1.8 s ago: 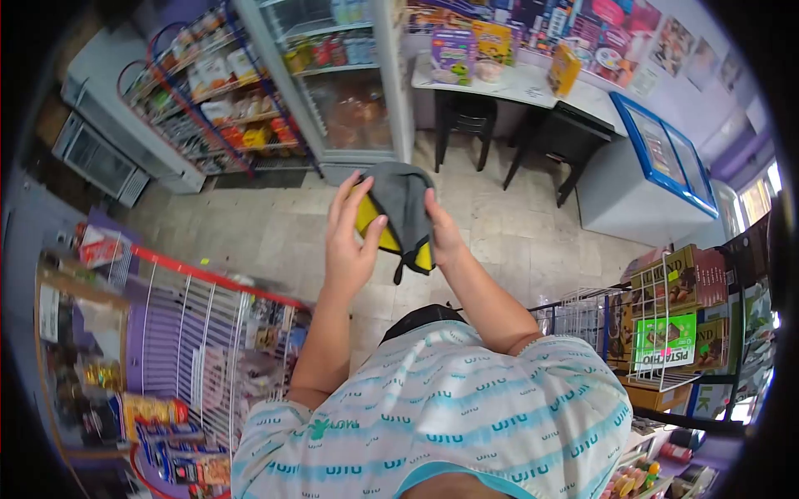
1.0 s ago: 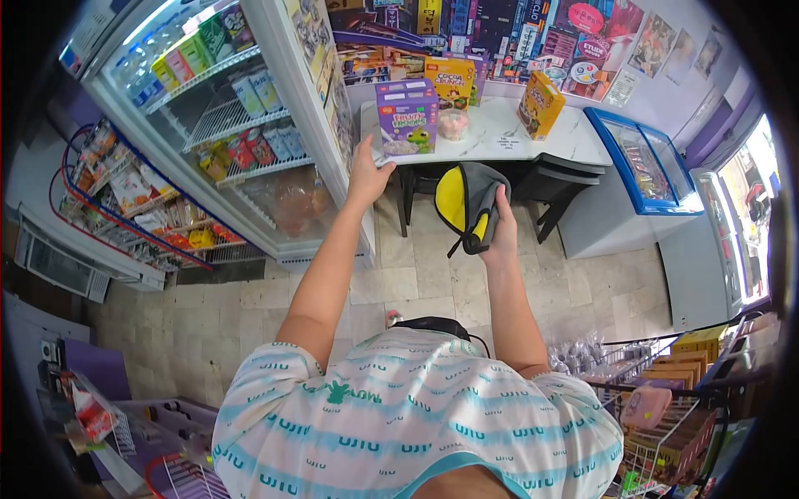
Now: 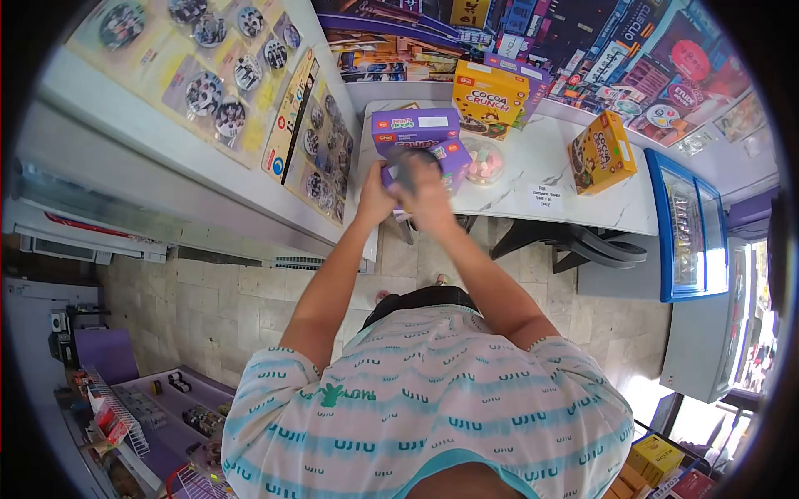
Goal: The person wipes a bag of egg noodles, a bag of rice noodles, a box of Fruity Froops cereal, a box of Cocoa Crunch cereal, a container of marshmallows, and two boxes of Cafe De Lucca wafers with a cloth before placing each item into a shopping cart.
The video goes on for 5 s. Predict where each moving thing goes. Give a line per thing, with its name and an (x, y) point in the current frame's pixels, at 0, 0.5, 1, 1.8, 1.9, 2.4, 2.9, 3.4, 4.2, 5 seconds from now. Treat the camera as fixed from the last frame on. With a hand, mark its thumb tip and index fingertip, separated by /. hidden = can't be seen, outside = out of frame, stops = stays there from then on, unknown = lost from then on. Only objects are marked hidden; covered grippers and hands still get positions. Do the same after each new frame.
gray and yellow cloth: (412, 166) (393, 183) (410, 215) (512, 199) (488, 244) (357, 330) (378, 477) outside outside outside
purple Fruity Froops cereal box: (442, 165) (445, 163) (423, 166) (425, 291) (396, 314) (342, 410) (361, 498) outside outside outside
left hand: (404, 191)/(389, 167) (405, 207)/(393, 178) (379, 180)/(364, 151) (382, 325)/(339, 282) (339, 351)/(305, 314) (288, 451)/(276, 425) outside outside outside outside
right hand: (395, 190)/(407, 166) (389, 200)/(396, 171) (393, 238)/(404, 199) (506, 209)/(483, 178) (486, 249)/(452, 212) (342, 337)/(320, 325) (351, 478)/(336, 483) outside outside outside

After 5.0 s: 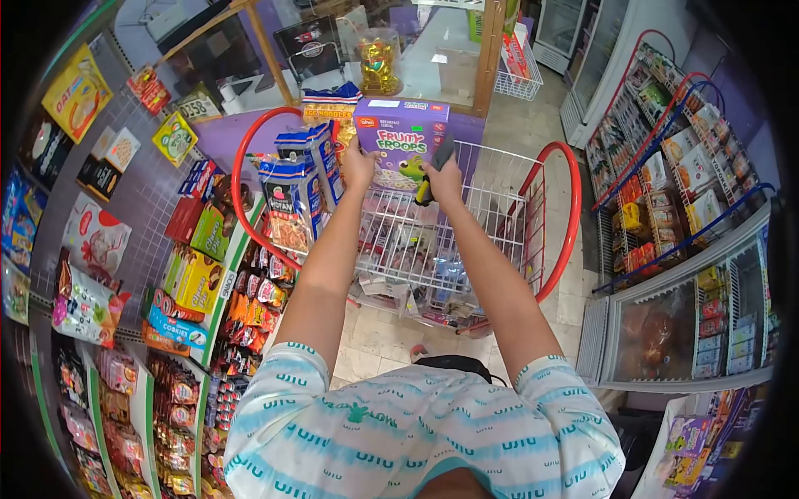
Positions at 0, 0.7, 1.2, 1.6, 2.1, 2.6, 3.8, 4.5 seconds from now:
gray and yellow cloth: (434, 171) (527, 258) (642, 475) outside (676, 491) (706, 431) hidden (691, 483)
left hand: (378, 153)/(367, 138) (482, 195)/(465, 178) (674, 421)/(682, 415) (670, 465)/(684, 456) (699, 417)/(714, 401) (687, 433)/(698, 423) unknown
right hand: (424, 164)/(444, 148) (519, 274)/(525, 240) (647, 493)/(657, 466) outside outside/(680, 490) (699, 433)/(706, 430) unknown

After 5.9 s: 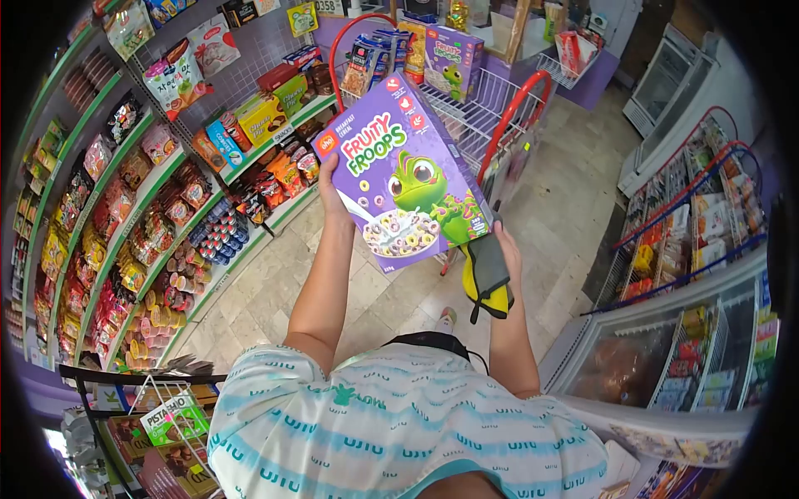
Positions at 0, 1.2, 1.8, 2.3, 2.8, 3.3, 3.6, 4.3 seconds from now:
gray and yellow cloth: (487, 272) (440, 103) (441, 104) (583, 286) (571, 474) outside outside outside
purple Fruity Froops cereal box: (402, 175) (439, 66) stops
left hand: (333, 155)/(354, 145) (421, 53)/(421, 43) (419, 47)/(410, 34) (592, 298)/(624, 284) (592, 474)/(598, 477) outside outside outside
right hand: (497, 224)/(480, 217) (452, 86)/(473, 74) (453, 86)/(471, 81) (624, 302)/(636, 293) (581, 484)/(581, 485) outside outside outside

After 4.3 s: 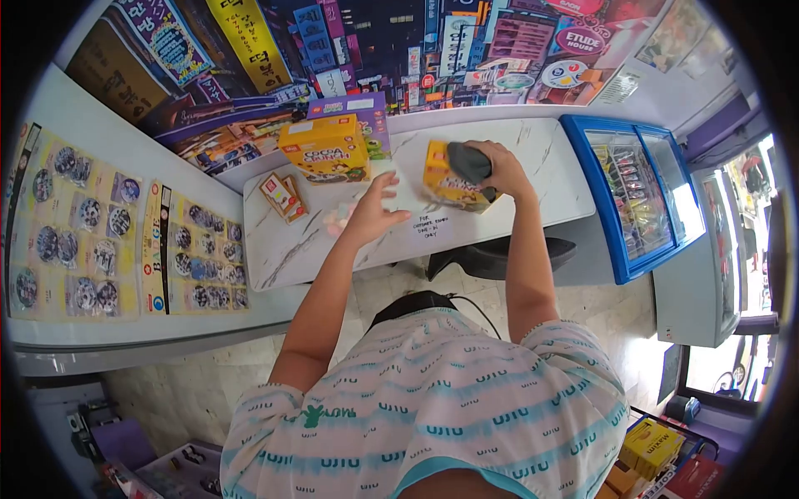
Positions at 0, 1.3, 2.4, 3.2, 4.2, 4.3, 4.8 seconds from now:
gray and yellow cloth: (469, 163) (334, 153) outside outside outside outside outside
yellow Cocoa Crunch cereal box: (454, 177) (332, 217) outside outside outside stops
left hand: (407, 213)/(397, 180) (284, 234)/(264, 232) outside outside outside outside unknown
right hand: (479, 182)/(475, 139) (347, 180)/(336, 135) outside outside outside outside outside

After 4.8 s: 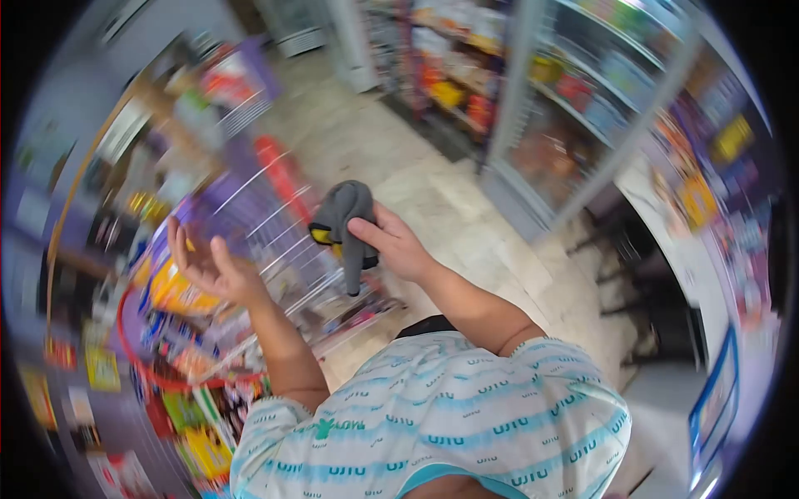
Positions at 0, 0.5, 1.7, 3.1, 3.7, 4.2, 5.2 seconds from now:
gray and yellow cloth: (346, 226) (670, 244) (727, 256) (748, 243) (727, 188) (683, 200) (555, 178)
yellow Cocoa Crunch cereal box: (697, 200) (697, 200) (699, 203) (731, 242) (715, 186) (660, 189) (510, 254)
left hand: (213, 236)/(179, 228) (647, 193)/(653, 184) (697, 187)/(705, 173) (735, 238)/(732, 227) (720, 192)/(714, 181) (676, 208)/(664, 200) (534, 302)/(511, 278)
right hand: (350, 221)/(338, 204) (683, 245)/(672, 234) (736, 265)/(733, 255) (745, 240)/(755, 240) (725, 188)/(732, 182) (680, 202)/(688, 173) (550, 170)/(538, 181)

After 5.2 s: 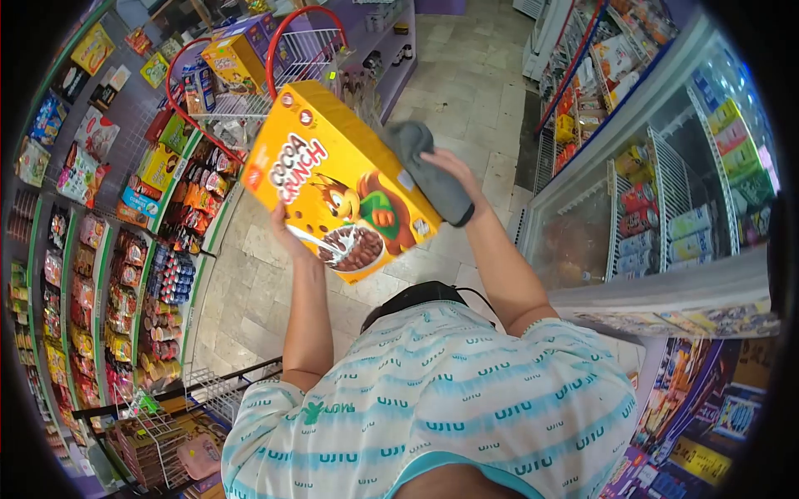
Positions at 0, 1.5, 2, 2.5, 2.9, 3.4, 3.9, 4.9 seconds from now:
gray and yellow cloth: (427, 168) (234, 88) (238, 73) (242, 97) (231, 119) (320, 319) (426, 446) outside
yellow Cocoa Crunch cereal box: (337, 183) (213, 80) (231, 74) (234, 76) (234, 72) (234, 72) hidden hidden
left hand: (280, 202)/(296, 180) (185, 88)/(185, 80) (209, 80)/(211, 71) (210, 83)/(208, 72) (200, 90)/(194, 74) (303, 252)/(309, 254) (455, 419)/(465, 427) (627, 467)/(644, 473)
right hand: (420, 152)/(406, 154) (227, 90)/(236, 68) (236, 81)/(239, 59) (239, 97)/(248, 85) (232, 111)/(246, 107) (327, 344)/(345, 333) (431, 473)/(443, 466) outside

